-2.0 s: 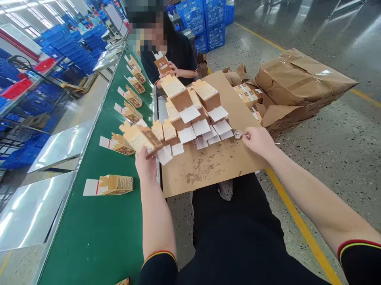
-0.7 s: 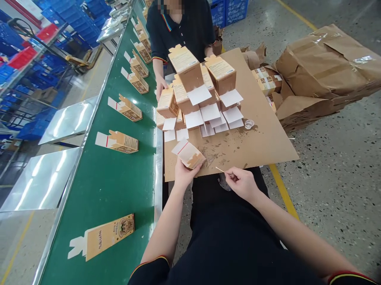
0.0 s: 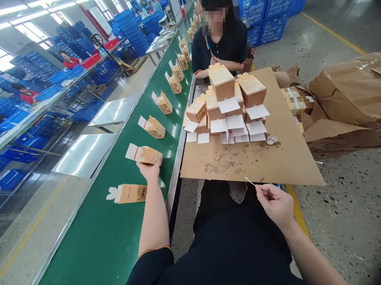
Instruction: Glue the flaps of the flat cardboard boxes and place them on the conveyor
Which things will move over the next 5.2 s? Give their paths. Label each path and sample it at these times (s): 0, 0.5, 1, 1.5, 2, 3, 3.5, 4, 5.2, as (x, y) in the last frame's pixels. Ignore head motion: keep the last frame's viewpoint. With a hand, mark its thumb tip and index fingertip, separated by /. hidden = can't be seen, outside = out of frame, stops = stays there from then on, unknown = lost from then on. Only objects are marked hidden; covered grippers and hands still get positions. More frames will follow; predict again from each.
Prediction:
thin glue stick: (251, 182) (270, 182) (267, 183) (240, 178) (225, 174) (245, 184) (257, 178) (262, 180) (217, 179)
small tan printed carton: (148, 156) (162, 116) stops
small tan printed carton: (196, 109) (196, 109) (182, 110) (199, 157) (211, 154) (161, 168) (169, 139) stops
left hand: (162, 156)/(145, 156) (165, 137)/(151, 133) (186, 123)/(174, 118) (192, 163)/(193, 155) (212, 164)/(199, 154) (175, 168)/(158, 165) (156, 174)/(138, 175) (187, 119)/(183, 120) unknown
right hand: (256, 186)/(255, 192) (275, 188)/(273, 191) (273, 188)/(270, 193) (246, 183)/(244, 188) (226, 176)/(228, 183) (248, 188)/(248, 195) (258, 181)/(259, 186) (267, 185)/(266, 191) (222, 183)/(224, 190)

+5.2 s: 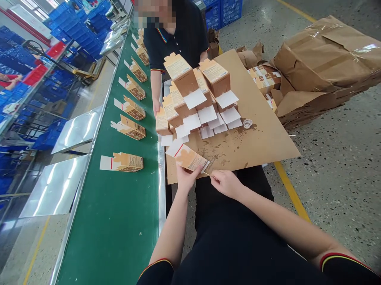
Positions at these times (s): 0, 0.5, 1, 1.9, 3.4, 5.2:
thin glue stick: (207, 174) (230, 181) (245, 171) (256, 128) (219, 170) (257, 161)
small tan printed carton: hidden (195, 160) (118, 196) (113, 126) stops
small tan printed carton: (162, 121) (162, 121) (162, 121) (161, 120) (193, 157) (109, 176)
right hand: (212, 177)/(215, 183) (234, 184)/(236, 191) (248, 174)/(249, 179) (258, 132)/(259, 136) (224, 173)/(225, 179) (259, 166)/(261, 170)

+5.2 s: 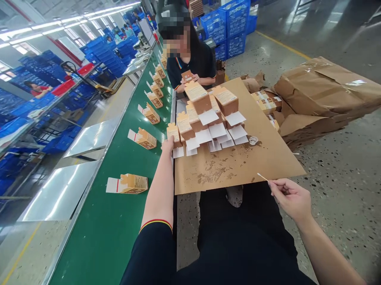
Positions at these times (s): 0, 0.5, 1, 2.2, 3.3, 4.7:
thin glue stick: (263, 177) (259, 141) (235, 168) (237, 197) (260, 185) (217, 179)
small tan printed carton: hidden (186, 166) (197, 167) (192, 175) (147, 134) (147, 134)
small tan printed carton: hidden hidden (175, 132) (175, 132) hidden (198, 168)
right hand: (266, 182)/(268, 186) (262, 144)/(264, 146) (241, 170)/(241, 172) (244, 201)/(244, 209) (269, 190)/(265, 194) (220, 182)/(223, 189)

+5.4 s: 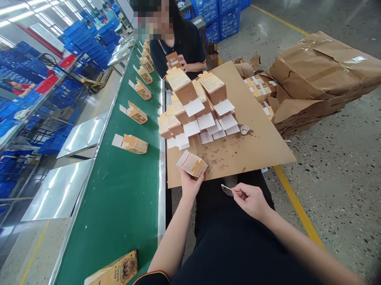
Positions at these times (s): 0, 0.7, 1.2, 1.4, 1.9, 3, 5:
thin glue stick: (227, 188) (241, 178) (243, 179) (249, 176) (251, 130) (208, 178) (255, 162)
small tan printed carton: (192, 164) (142, 104) stops
small tan printed carton: hidden hidden (163, 117) (163, 116) (168, 160) (188, 162) (135, 166)
small tan printed carton: hidden hidden hidden hidden (165, 125) (165, 125) (160, 115)
left hand: (204, 171)/(187, 164) (139, 188)/(118, 198) (145, 122)/(151, 127) (158, 119)/(155, 122) (174, 167)/(169, 155) (199, 169)/(185, 162) (157, 118)/(157, 124)
right hand: (231, 190)/(235, 199) (243, 181)/(245, 187) (248, 182)/(249, 187) (254, 179)/(255, 184) (252, 132)/(256, 137) (215, 181)/(218, 189) (261, 167)/(260, 171)

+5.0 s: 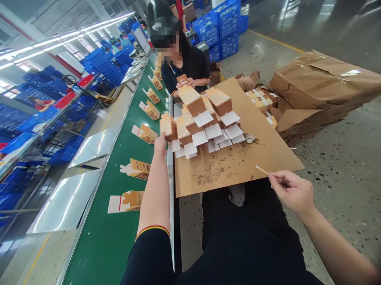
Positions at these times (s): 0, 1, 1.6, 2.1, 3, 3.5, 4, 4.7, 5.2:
thin glue stick: (263, 170) (223, 179) (230, 188) (236, 194) (233, 183) (275, 178) (274, 170) (255, 143) (217, 189)
small tan printed carton: (168, 127) (194, 169) (204, 172) (204, 173) (138, 185) (143, 140) stops
small tan printed carton: hidden (172, 130) (172, 130) (172, 130) (172, 130) (172, 130) (163, 128) (193, 170) (195, 172)
left hand: (166, 130)/(165, 135) (204, 177)/(194, 171) (213, 181)/(196, 172) (207, 182)/(189, 174) (153, 185)/(135, 188) (146, 150)/(146, 150) (166, 130)/(163, 132) (198, 174)/(190, 168) (202, 177)/(188, 170)
right hand: (270, 175)/(269, 179) (230, 181)/(232, 186) (237, 193)/(238, 200) (244, 199)/(245, 207) (238, 185)/(241, 192) (278, 183)/(284, 187) (280, 175)/(281, 180) (251, 148)/(254, 152) (223, 191)/(227, 200)

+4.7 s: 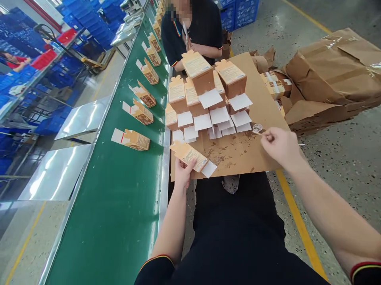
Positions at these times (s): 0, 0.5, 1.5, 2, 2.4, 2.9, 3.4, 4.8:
thin glue stick: (260, 134) (212, 177) (235, 179) (231, 172) (263, 168) (267, 135) (261, 130) (232, 180)
small tan printed carton: (190, 156) (193, 158) (135, 163) (132, 153) (126, 141) stops
small tan printed carton: hidden hidden hidden (168, 111) (168, 111) (145, 128) (191, 154) (153, 161)
left hand: (195, 160)/(187, 153) (199, 163)/(184, 155) (152, 160)/(130, 166) (147, 154)/(125, 156) (138, 128)/(133, 124) (147, 130)/(149, 128) (197, 159)/(187, 150) (170, 163)/(148, 165)
right hand: (255, 138)/(257, 144) (219, 179)/(221, 187) (242, 183)/(241, 190) (238, 175)/(239, 181) (269, 174)/(268, 177) (272, 141)/(272, 145) (258, 134)/(259, 140) (238, 184)/(237, 191)

